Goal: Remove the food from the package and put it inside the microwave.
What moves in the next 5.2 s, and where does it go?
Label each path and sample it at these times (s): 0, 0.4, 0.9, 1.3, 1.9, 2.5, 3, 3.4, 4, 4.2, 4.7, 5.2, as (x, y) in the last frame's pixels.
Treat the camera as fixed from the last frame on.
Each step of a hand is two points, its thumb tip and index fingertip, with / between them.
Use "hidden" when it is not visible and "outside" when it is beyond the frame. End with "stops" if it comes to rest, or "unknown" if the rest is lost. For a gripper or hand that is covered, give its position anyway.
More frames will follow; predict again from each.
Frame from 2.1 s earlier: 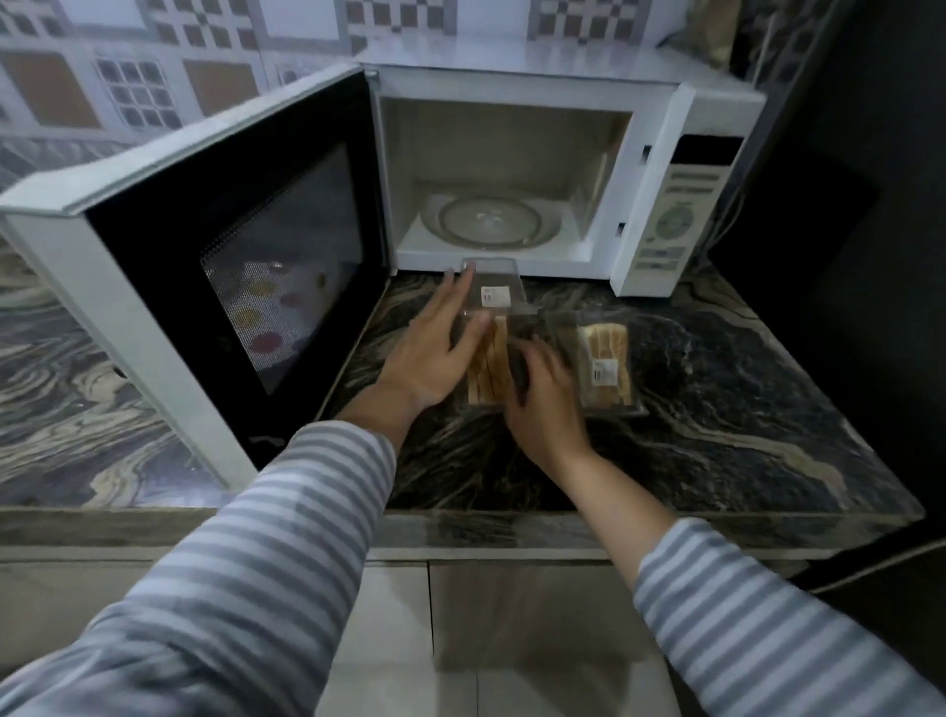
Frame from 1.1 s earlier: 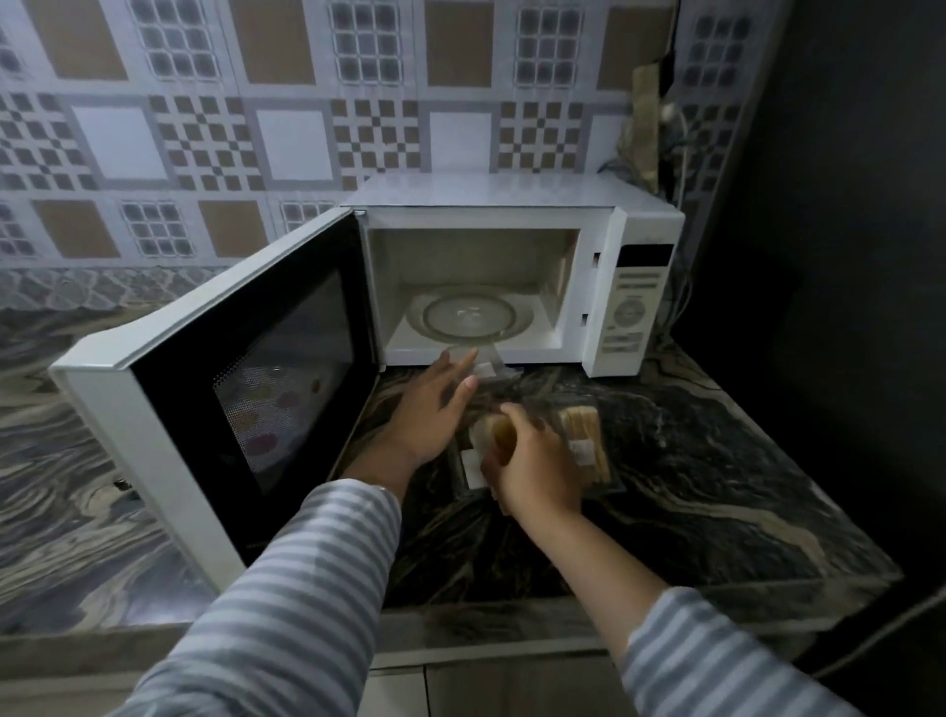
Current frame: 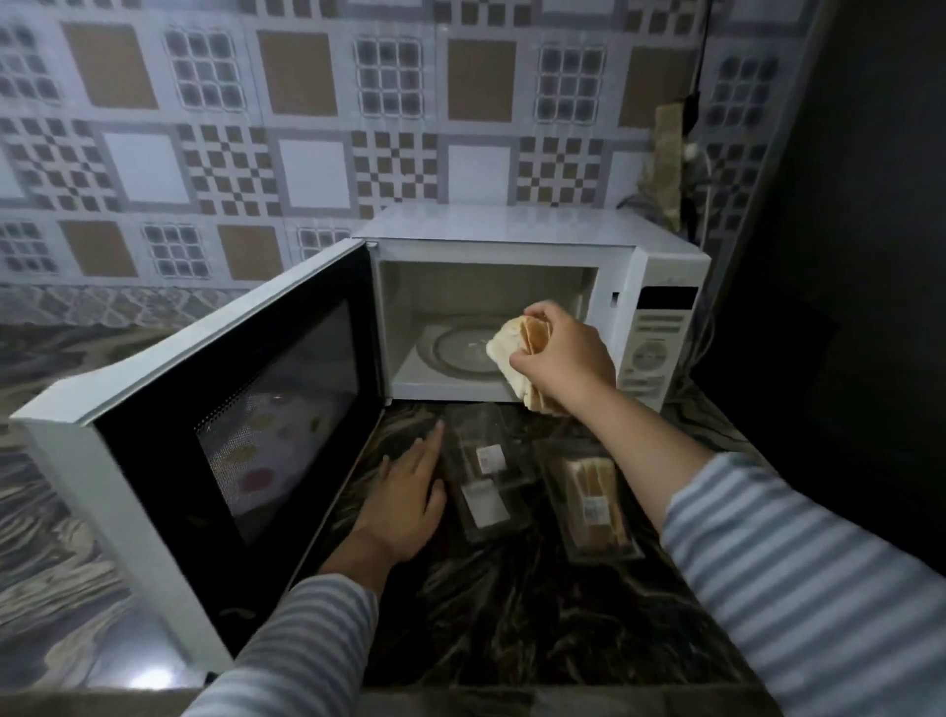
triangular sandwich: (523, 358) (482, 333) (456, 339) (464, 339) stops
triangular sandwich: (593, 503) (593, 503) (593, 503) (593, 503) (593, 503) (593, 503) (595, 499) (598, 481) (601, 462) stops
clear plastic sandwich container: (486, 479) (486, 479) (486, 479) (486, 479) (466, 464) (454, 494) stops
clear plastic sandwich container: (591, 503) (591, 503) (591, 503) (591, 503) (591, 503) (591, 503) (588, 499) (590, 482) (589, 469) (589, 464) (589, 464) (593, 458)
left hand: (442, 481)/(434, 419) (450, 446)/(440, 432) (438, 489)/(441, 419) (442, 474)/(440, 421) (440, 440)/(422, 387) (421, 446)/(430, 408) (613, 551)/(544, 456) (607, 525)/(569, 459) (593, 520)/(562, 463) (590, 513)/(562, 463) (591, 512)/(563, 461) (593, 506)/(567, 453)
right hand: (515, 351)/(522, 312) (475, 327)/(486, 310) (447, 330)/(457, 310) (468, 318)/(482, 302) (486, 452)/(475, 435) (535, 492)/(513, 462) (622, 563)/(602, 526) (607, 538)/(597, 521) (597, 521)/(588, 513) (597, 518)/(583, 509) (604, 520)/(592, 477) (611, 503)/(599, 484)

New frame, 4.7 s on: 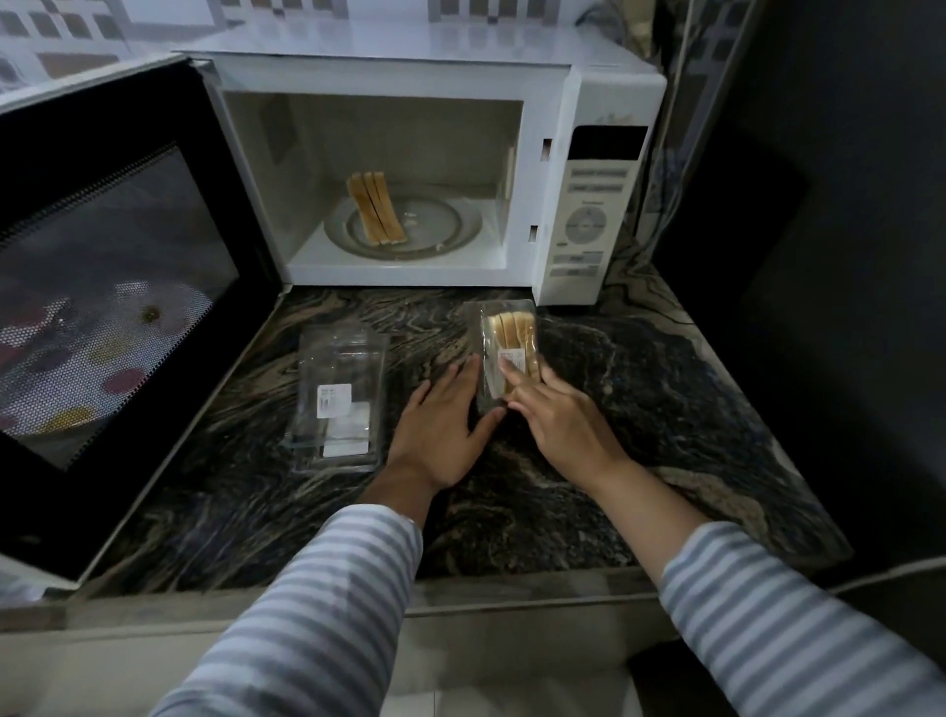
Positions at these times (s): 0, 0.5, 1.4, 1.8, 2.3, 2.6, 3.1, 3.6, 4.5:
triangular sandwich: (511, 347) (511, 347) (506, 332) (533, 349) (604, 419) (601, 400) (520, 257) (447, 221) (423, 203)
clear plastic sandwich container: (508, 352) (510, 346) (512, 294) (510, 325) (510, 352) (507, 355) (501, 347) stops
left hand: (499, 403)/(475, 350) (499, 397)/(477, 341) (494, 273)/(497, 247) (492, 280)/(494, 255) (487, 386)/(501, 336) (493, 405)/(502, 360) (458, 329)/(469, 275) (297, 343)/(316, 312) (326, 336)/(333, 312)
right hand: (516, 411)/(505, 367) (518, 394)/(511, 374) (495, 337)/(512, 314) (531, 351)/(550, 304) (600, 413)/(628, 367) (599, 392)/(622, 347) (512, 244)/(543, 199) (437, 215)/(461, 185) (413, 198)/(430, 173)

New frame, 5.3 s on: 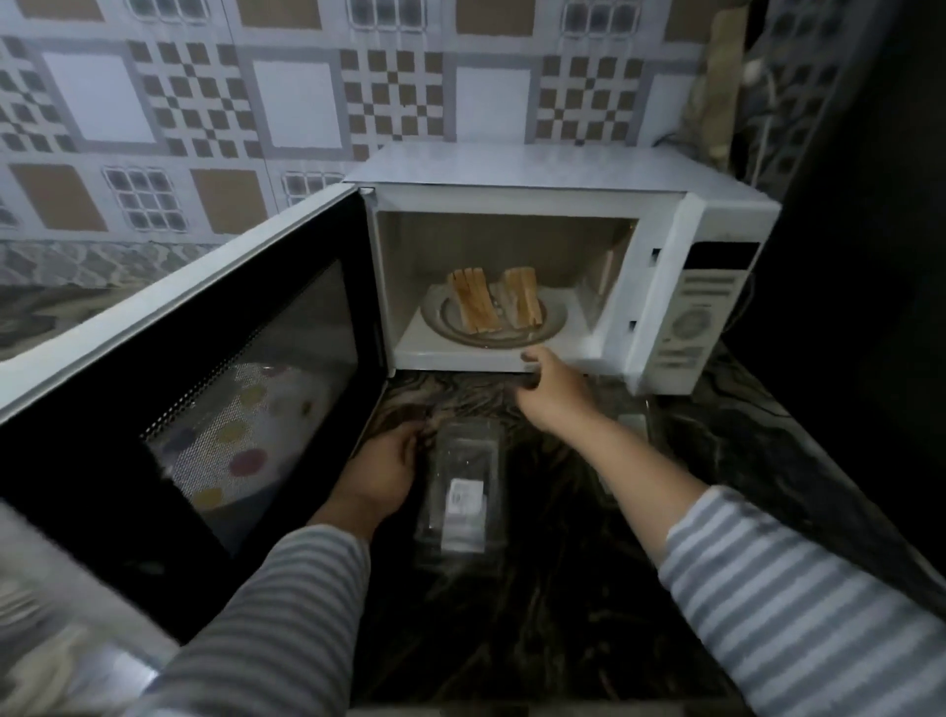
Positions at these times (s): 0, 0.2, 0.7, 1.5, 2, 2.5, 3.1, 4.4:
clear plastic sandwich container: (464, 495) (464, 487) (495, 523) (510, 508) (508, 495) (508, 495) (508, 495) (508, 434)
clear plastic sandwich container: (628, 429) (628, 429) (628, 429) (628, 429) (630, 436) (617, 447) (630, 468) (622, 438)
left hand: (415, 438)/(430, 425) (416, 447)/(433, 444) (484, 559)/(477, 489) (503, 554)/(469, 480) (640, 455)/(611, 413) (608, 487)/(597, 438) (622, 511)/(601, 466) (541, 456)/(494, 377)
right hand: (509, 383)/(521, 353) (509, 446)/(525, 437) (524, 553)/(528, 520) (560, 512)/(552, 495) (679, 440)/(682, 424) (653, 488)/(648, 454) (669, 515)/(669, 479) (597, 439)/(677, 369)

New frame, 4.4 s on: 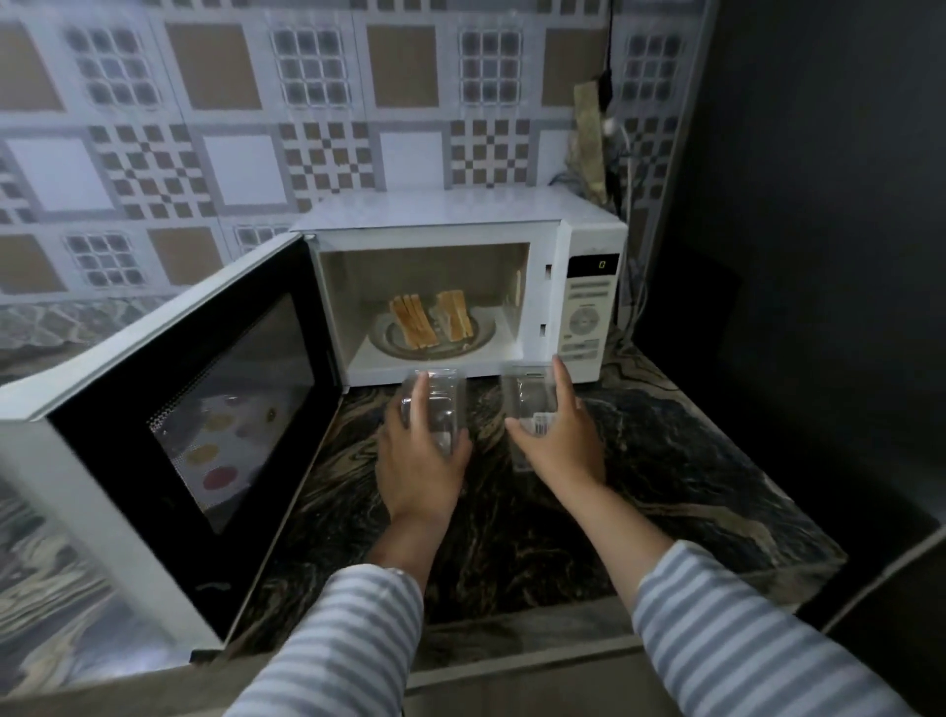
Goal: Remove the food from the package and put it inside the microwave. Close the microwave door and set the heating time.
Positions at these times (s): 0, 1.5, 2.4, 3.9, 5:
white microwave door with dark window: (210, 417) (210, 417) (210, 417) (310, 393) (413, 343)
clear plastic sandwich container: (438, 417) (431, 192) (407, 186) stops
clear plastic sandwich container: (531, 412) (477, 191) (483, 181) stops
left hand: (465, 431)/(422, 373) (430, 144)/(395, 123) (436, 508)/(403, 468) (142, 538)/(65, 403) (559, 351)/(507, 239)
right hand: (508, 414)/(559, 352) (455, 170)/(490, 131) (489, 513)/(511, 496) (36, 493)/(68, 370) (550, 325)/(570, 241)

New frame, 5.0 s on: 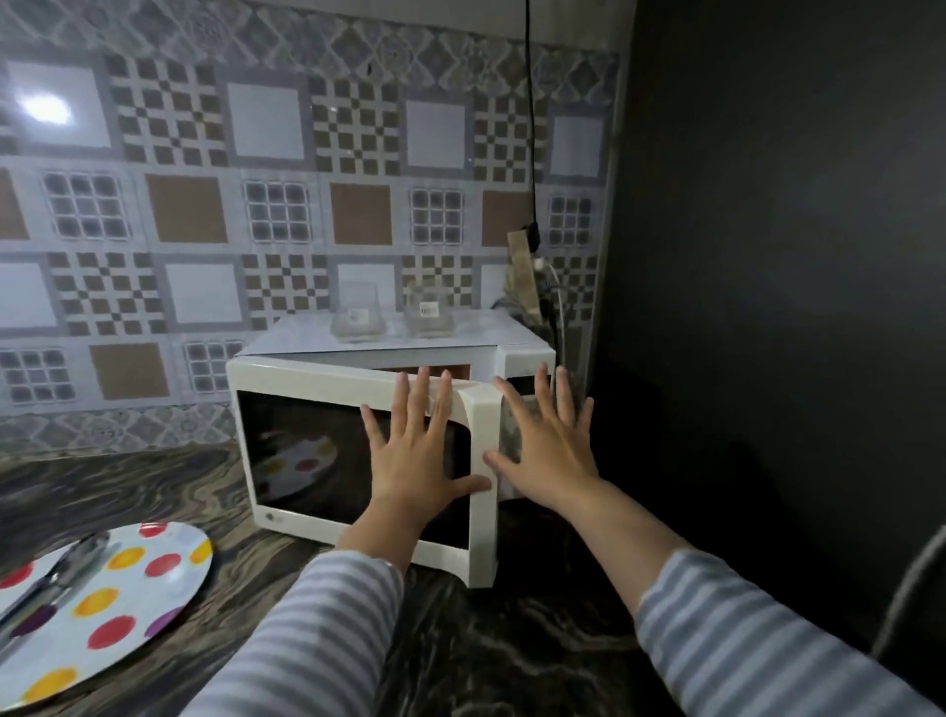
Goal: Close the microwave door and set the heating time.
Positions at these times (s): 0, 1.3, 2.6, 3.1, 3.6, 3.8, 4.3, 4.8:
white microwave door with dark window: (355, 461) (361, 437) (374, 427) stops
left hand: (493, 474)/(440, 370) (502, 472)/(490, 421) (502, 533)/(478, 489) (508, 544)/(482, 510) stops
right hand: (483, 449)/(498, 370) (492, 411)/(493, 344) (514, 484)/(518, 438) (519, 497)/(525, 454) (521, 474)/(530, 428) (522, 474)/(529, 429) (524, 473)/(529, 430) (516, 541)/(521, 512)

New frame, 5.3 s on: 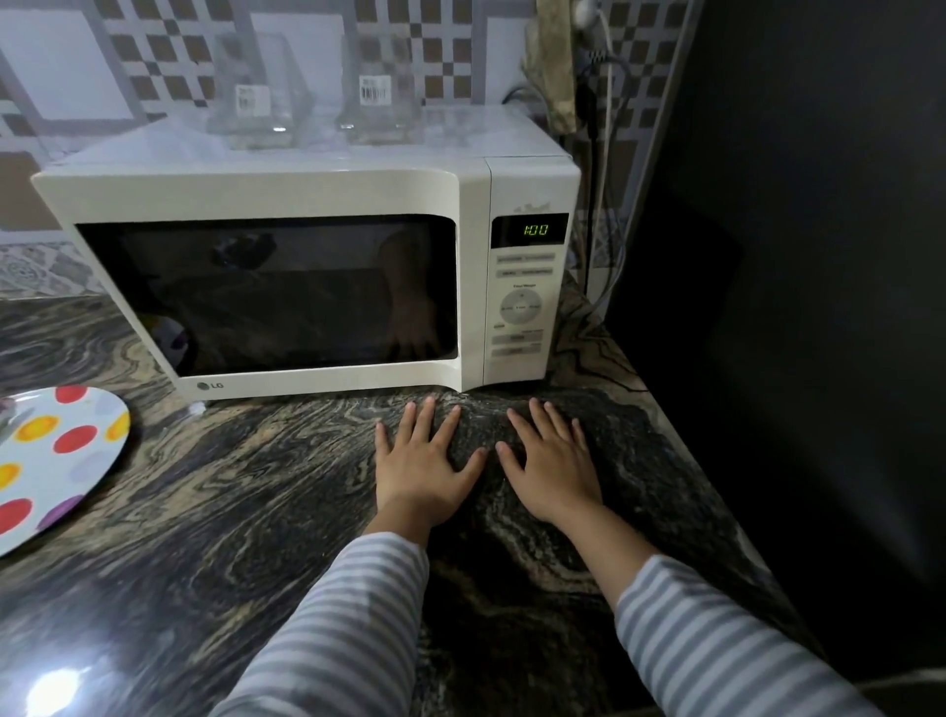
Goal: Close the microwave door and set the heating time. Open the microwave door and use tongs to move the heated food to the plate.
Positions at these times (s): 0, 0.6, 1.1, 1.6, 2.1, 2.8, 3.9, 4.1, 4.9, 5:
white microwave door with dark window: (281, 290) (281, 290) (281, 290) (281, 290) (281, 290) (286, 292) (289, 303) (291, 306) (221, 336) (197, 355)
left hand: (482, 445)/(456, 399) (482, 445)/(456, 399) (482, 445)/(456, 397) (481, 444)/(454, 393) (477, 320)/(438, 235) (482, 295)/(468, 195) (443, 285)/(438, 200) (328, 202)/(297, 134) (321, 255)/(286, 168) (295, 276)/(266, 182)
right hand: (500, 438)/(512, 401) (500, 439)/(512, 401) (512, 385)/(526, 331) (504, 389)/(522, 331) (508, 277)/(534, 185) (485, 224)/(490, 136) (503, 253)/(507, 121) (471, 228)/(492, 99) (419, 316)/(459, 179) (398, 340)/(431, 201)

